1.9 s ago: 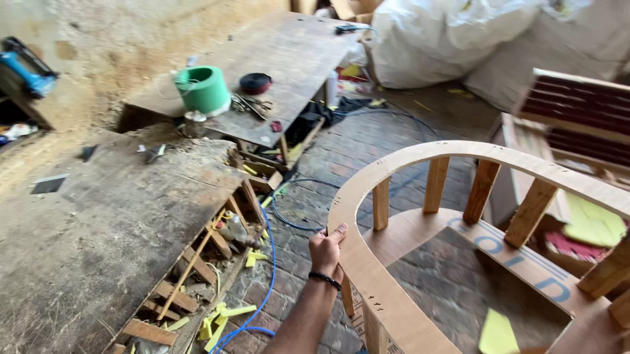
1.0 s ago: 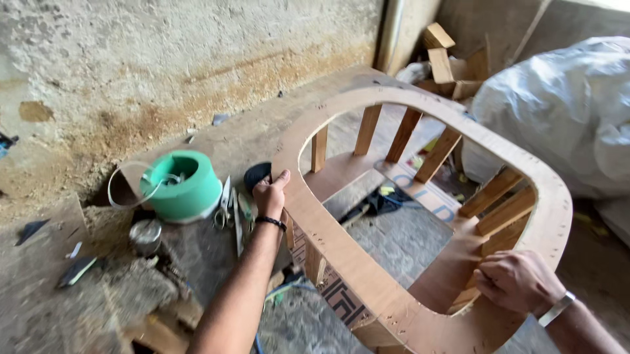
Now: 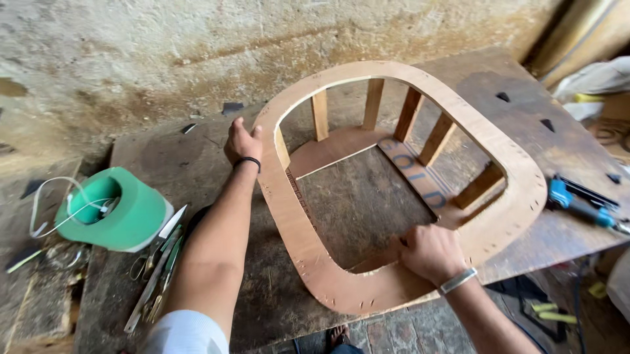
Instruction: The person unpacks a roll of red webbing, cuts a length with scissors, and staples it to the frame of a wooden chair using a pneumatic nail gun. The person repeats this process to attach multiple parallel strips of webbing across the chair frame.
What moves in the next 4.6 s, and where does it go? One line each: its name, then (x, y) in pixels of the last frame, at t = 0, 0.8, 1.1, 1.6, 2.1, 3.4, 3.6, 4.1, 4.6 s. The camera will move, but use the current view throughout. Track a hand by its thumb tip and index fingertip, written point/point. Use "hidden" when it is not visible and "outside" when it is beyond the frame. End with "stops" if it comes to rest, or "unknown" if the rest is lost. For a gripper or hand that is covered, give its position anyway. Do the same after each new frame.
rounded wooden chair seat frame: (394, 182) (339, 174) (340, 160) (345, 199) stops
left hand: (261, 127)/(246, 122) (355, 301)/(333, 250) (333, 320)/(304, 288) outside outside outside outside outside outside
right hand: (393, 242)/(410, 253) (405, 236)/(417, 235) (393, 241)/(403, 233) outside outside outside outside outside outside

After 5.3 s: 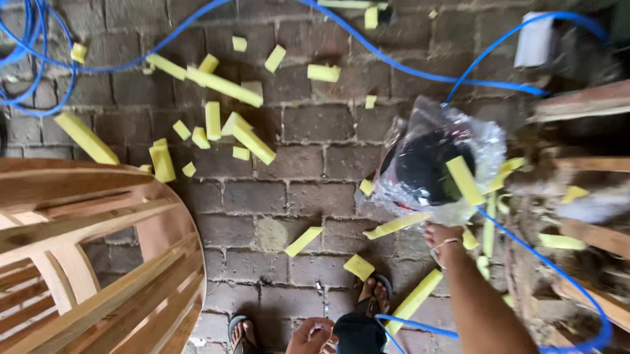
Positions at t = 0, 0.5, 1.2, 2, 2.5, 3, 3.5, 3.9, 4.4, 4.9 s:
large roll of red webbing: (433, 167) (409, 181) outside outside outside outside outside outside outside outside
clear plastic wrapper with red label: (438, 162) (415, 179) outside hidden hidden hidden outside outside outside outside
left hand: (327, 330)/(329, 327) (311, 322)/(313, 322) outside outside outside outside outside outside outside outside
right hand: (427, 219)/(421, 220) (405, 231)/(404, 234) outside outside outside outside outside outside outside outside

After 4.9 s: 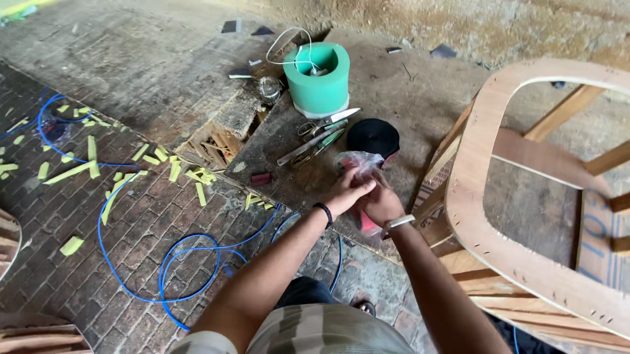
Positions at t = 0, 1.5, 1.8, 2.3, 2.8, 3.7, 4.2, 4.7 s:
large roll of red webbing: (364, 197) (380, 179) (379, 182) (373, 177) (354, 166) (371, 174) (363, 175) (368, 173)
small roll of dark red webbing: (373, 141) (387, 148) (391, 161) (290, 126) (254, 136) (266, 132) stops
clear plastic wrapper with red label: (359, 172) (393, 182) (392, 186) (391, 173) (366, 157) (382, 168) (373, 173) (380, 162)
left hand: (371, 182)/(360, 164) (385, 142)/(374, 118) (386, 151)/(381, 133) (279, 124)/(278, 110) (245, 143)/(237, 147) (374, 161)/(365, 160) (350, 133)/(349, 137) (372, 159)/(380, 128)
right hand: (357, 197)/(361, 179) (372, 191)/(405, 191) (373, 197)/(409, 198) (370, 185)/(390, 184) (350, 169)/(383, 160) (387, 177)/(387, 182) (397, 180)/(395, 178) (381, 177)/(385, 177)

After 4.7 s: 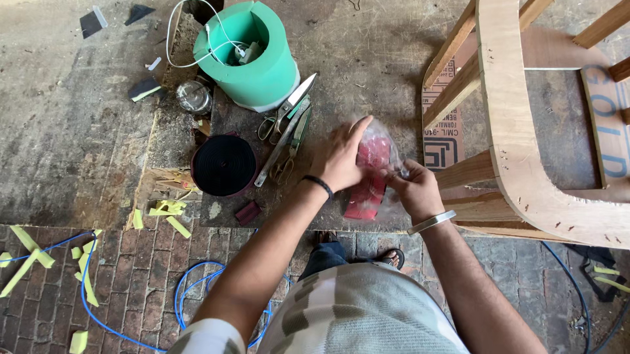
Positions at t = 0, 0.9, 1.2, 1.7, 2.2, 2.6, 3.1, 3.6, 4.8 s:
large roll of red webbing: (369, 177) (372, 185) (385, 193) (382, 216) (418, 293) (460, 306) (413, 260) (376, 200) (353, 190)
clear plastic wrapper with red label: (376, 157) (408, 164) (409, 194) (394, 216) (319, 201) (260, 277) (304, 245) (304, 245) hidden
left hand: (365, 156)/(360, 119) (370, 163)/(366, 157) (361, 177)/(365, 172) (349, 154)/(357, 161) (295, 176)/(299, 184) (188, 277)/(176, 274) (420, 306)/(389, 249) (358, 208)/(377, 175) (359, 216)/(353, 165)
right hand: (385, 175)/(388, 171) (367, 185)/(402, 161) (381, 201)/(425, 189) (401, 237)/(422, 211) (449, 337)/(454, 273) (523, 340)/(493, 280) (438, 268)/(430, 236) (388, 210)/(394, 178) (364, 191)/(372, 184)

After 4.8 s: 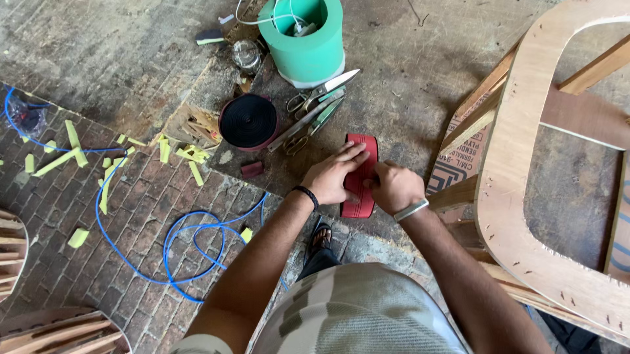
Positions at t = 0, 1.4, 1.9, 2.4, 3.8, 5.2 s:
large roll of red webbing: (358, 177) (364, 169) (364, 170) (364, 168) (376, 172) (369, 134)
left hand: (355, 202)/(367, 154) (367, 173)/(377, 149) (366, 170)/(371, 153) (328, 125)/(332, 106) (342, 192)/(333, 172) (328, 130)/(347, 131)
right hand: (367, 182)/(377, 179) (377, 167)/(381, 162) (378, 169)/(389, 158) (379, 172)/(381, 165) (395, 187)/(404, 179) (380, 197)/(398, 181)

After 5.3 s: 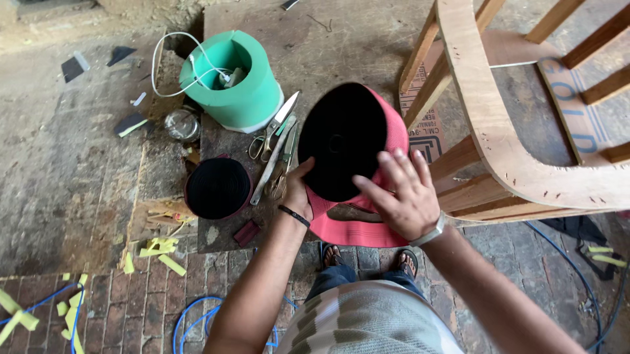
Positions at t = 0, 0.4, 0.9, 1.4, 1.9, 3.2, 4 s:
large roll of red webbing: (351, 145) (393, 176) (612, 180) (621, 170) (346, 256) (363, 141) (363, 141)
left hand: (311, 157)/(329, 156) (328, 163)/(338, 172) (304, 107)/(308, 109) (472, 237)/(481, 192) outside (328, 249)/(325, 248) (387, 245)/(377, 226)
right hand: (369, 197)/(365, 177) (404, 203)/(435, 168) (596, 220)/(563, 203) (626, 216)/(579, 195) (384, 237)/(375, 221) (361, 229)/(363, 233) (400, 350)/(393, 321)

